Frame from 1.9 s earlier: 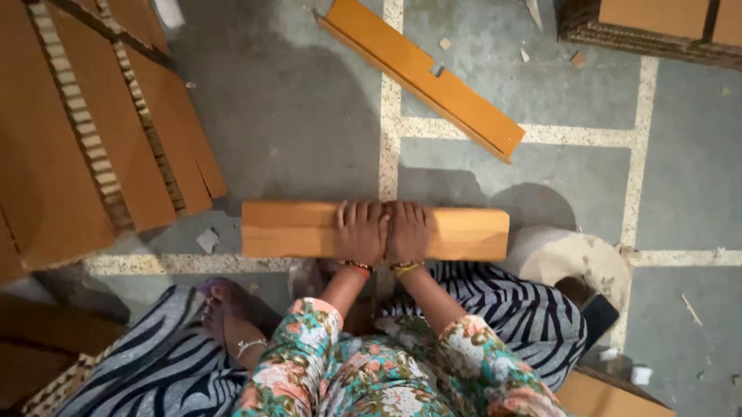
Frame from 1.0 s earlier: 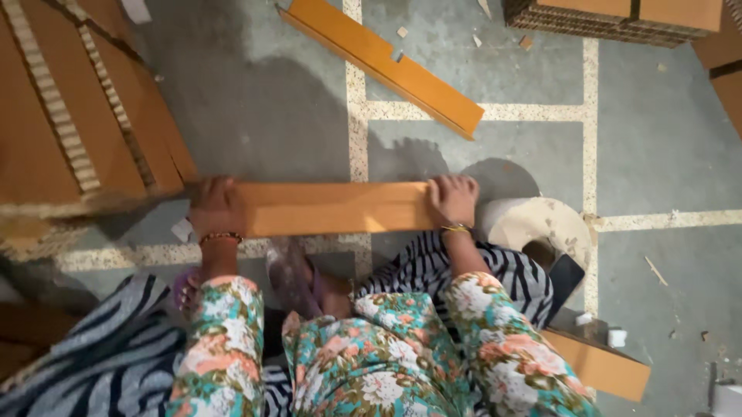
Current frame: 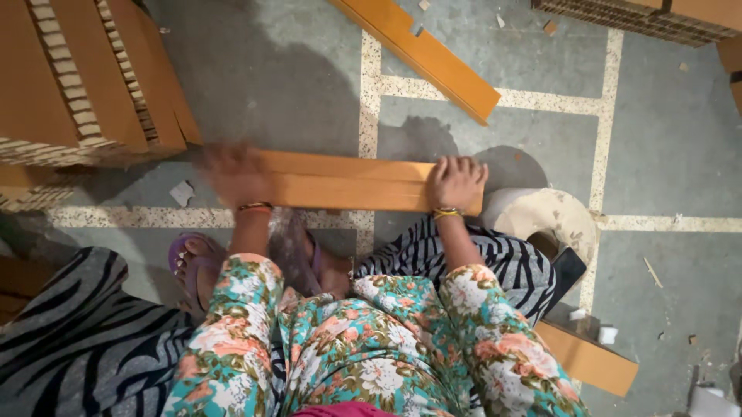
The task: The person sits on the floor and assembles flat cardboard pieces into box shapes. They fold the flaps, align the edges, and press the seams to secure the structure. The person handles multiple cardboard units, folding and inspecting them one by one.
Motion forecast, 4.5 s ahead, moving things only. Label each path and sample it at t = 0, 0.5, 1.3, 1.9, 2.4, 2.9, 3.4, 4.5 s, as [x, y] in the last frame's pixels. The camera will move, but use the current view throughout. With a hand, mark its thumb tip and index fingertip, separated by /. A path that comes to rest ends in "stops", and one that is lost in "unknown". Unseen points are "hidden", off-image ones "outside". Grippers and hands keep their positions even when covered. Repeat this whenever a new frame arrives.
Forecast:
left hand: [258, 148]/[243, 140] [384, 163]/[377, 154] [269, 164]/[265, 153] [237, 156]/[225, 144] [220, 135]/[221, 145] [211, 140]/[218, 156] [226, 136]/[217, 139] [365, 154]/[359, 154]
right hand: [442, 160]/[447, 160] [388, 156]/[391, 151] [447, 169]/[456, 161] [462, 162]/[475, 158] [492, 164]/[501, 170] [489, 164]/[484, 178] [482, 162]/[494, 169] [365, 158]/[368, 151]

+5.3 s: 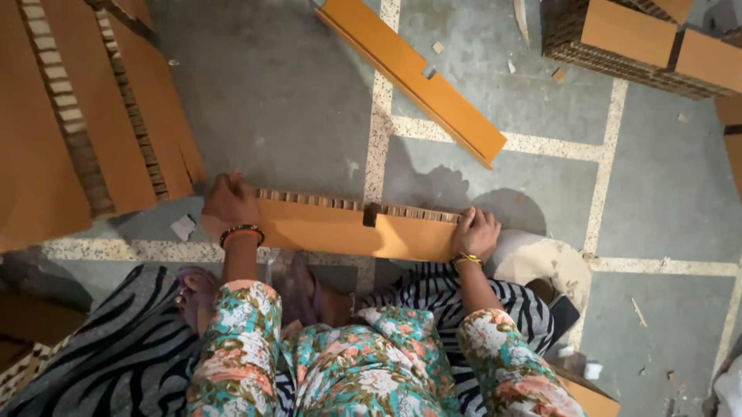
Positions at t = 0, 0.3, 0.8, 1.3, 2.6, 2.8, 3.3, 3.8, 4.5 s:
left hand: [236, 172]/[233, 185] [235, 176]/[228, 186] [368, 213]/[358, 205] [375, 210]/[369, 203] [219, 179]/[216, 193] [217, 178]/[212, 186] [242, 185]/[219, 174] [378, 214]/[376, 199] [378, 204]/[373, 194]
right hand: [471, 208]/[465, 211] [470, 209]/[469, 210] [391, 215]/[395, 211] [380, 206]/[382, 201] [475, 206]/[480, 218] [478, 205]/[482, 213] [465, 205]/[481, 203] [406, 203]/[412, 202] [409, 203]/[414, 201]

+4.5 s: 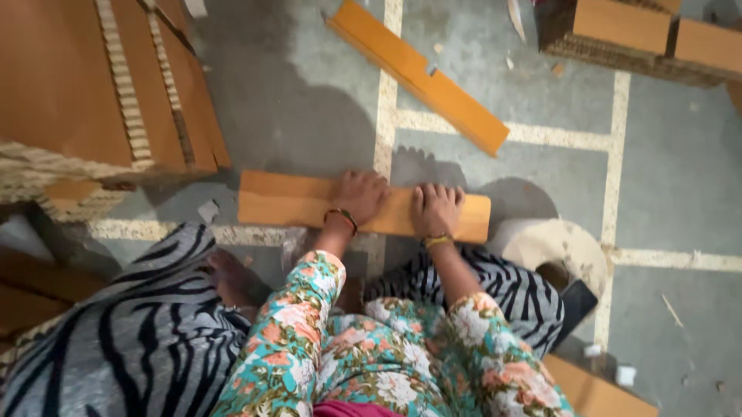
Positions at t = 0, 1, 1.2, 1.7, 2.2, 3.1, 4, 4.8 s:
left hand: [388, 194]/[384, 185] [387, 185]/[381, 180] [380, 188]/[376, 184] [258, 165]/[254, 168] [261, 163]/[255, 166] [372, 180]/[366, 173] [240, 157]/[237, 171] [282, 172]/[276, 168]
right hand: [418, 190]/[422, 189] [451, 182]/[454, 186] [454, 185]/[457, 188] [468, 181]/[468, 189] [468, 182]/[470, 187] [376, 175]/[375, 174] [479, 181]/[479, 188] [459, 184]/[461, 185]

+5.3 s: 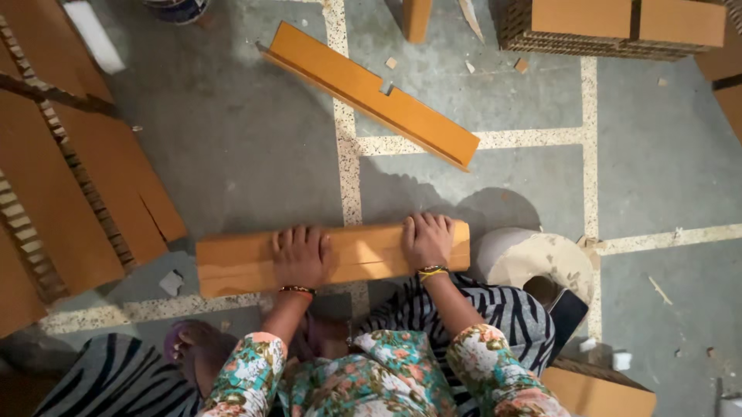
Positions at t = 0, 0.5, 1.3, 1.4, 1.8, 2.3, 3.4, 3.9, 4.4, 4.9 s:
left hand: [327, 240]/[317, 234] [332, 249]/[323, 244] [215, 236]/[211, 233] [215, 236]/[212, 233] [239, 248]/[232, 241] [350, 251]/[344, 230] [227, 236]/[218, 233] [226, 238]/[210, 235] [297, 242]/[286, 234] [360, 239]/[352, 232]
right hand: [408, 220]/[410, 222] [416, 231]/[419, 232] [460, 214]/[460, 218] [461, 215]/[460, 219] [452, 221]/[454, 220] [363, 239]/[364, 232] [454, 224]/[460, 223] [456, 222]/[454, 228] [389, 239]/[400, 226] [362, 242]/[365, 228]

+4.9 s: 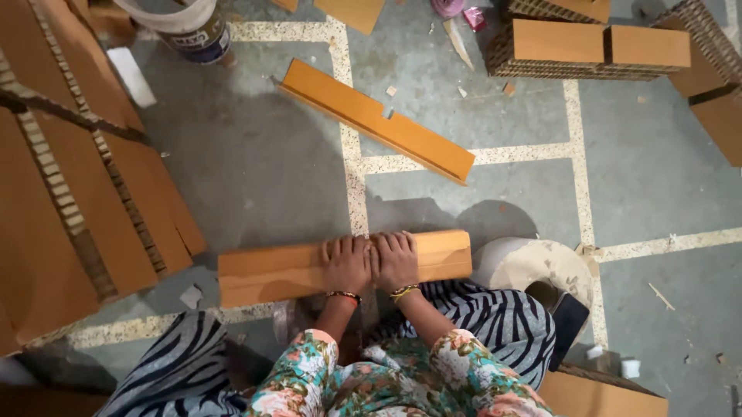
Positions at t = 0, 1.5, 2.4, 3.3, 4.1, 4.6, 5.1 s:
left hand: [369, 246]/[361, 240] [244, 241]/[238, 243] [355, 248]/[343, 244] [251, 248]/[246, 251] [352, 251]/[341, 241] [354, 242]/[338, 235] [240, 242]/[230, 241]
right hand: [370, 248]/[374, 235] [445, 228]/[450, 225] [360, 239]/[363, 240] [448, 223]/[452, 226] [356, 250]/[358, 239] [356, 242]/[358, 231] [444, 231]/[451, 224]

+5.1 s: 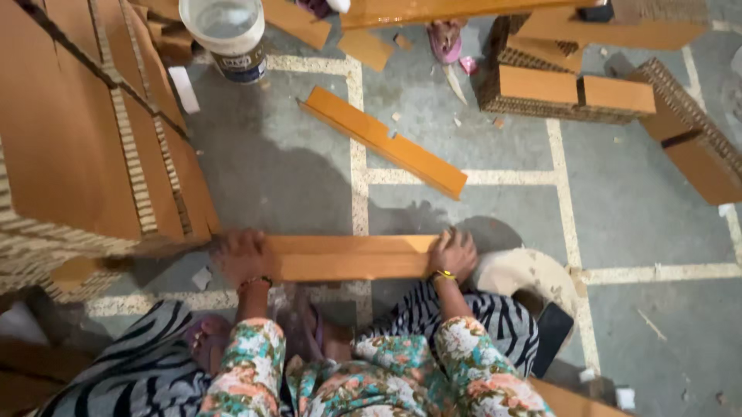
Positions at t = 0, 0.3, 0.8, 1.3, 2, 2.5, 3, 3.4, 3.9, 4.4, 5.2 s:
left hand: [259, 236]/[250, 235] [257, 246]/[246, 241] [256, 238]/[247, 238] [350, 241]/[342, 239] [295, 244]/[286, 243] [244, 231]/[241, 239] [248, 233]/[242, 234] [359, 238]/[354, 232] [359, 235]/[355, 231] [244, 225]/[239, 231] [259, 225]/[250, 226]
right hand: [443, 232]/[450, 228] [449, 234]/[452, 239] [440, 232]/[445, 233] [352, 242]/[354, 241] [393, 236]/[396, 236] [458, 227]/[457, 235] [436, 232]/[441, 233] [360, 231]/[365, 229] [362, 227]/[366, 228] [431, 231]/[431, 233] [425, 229]/[426, 231]

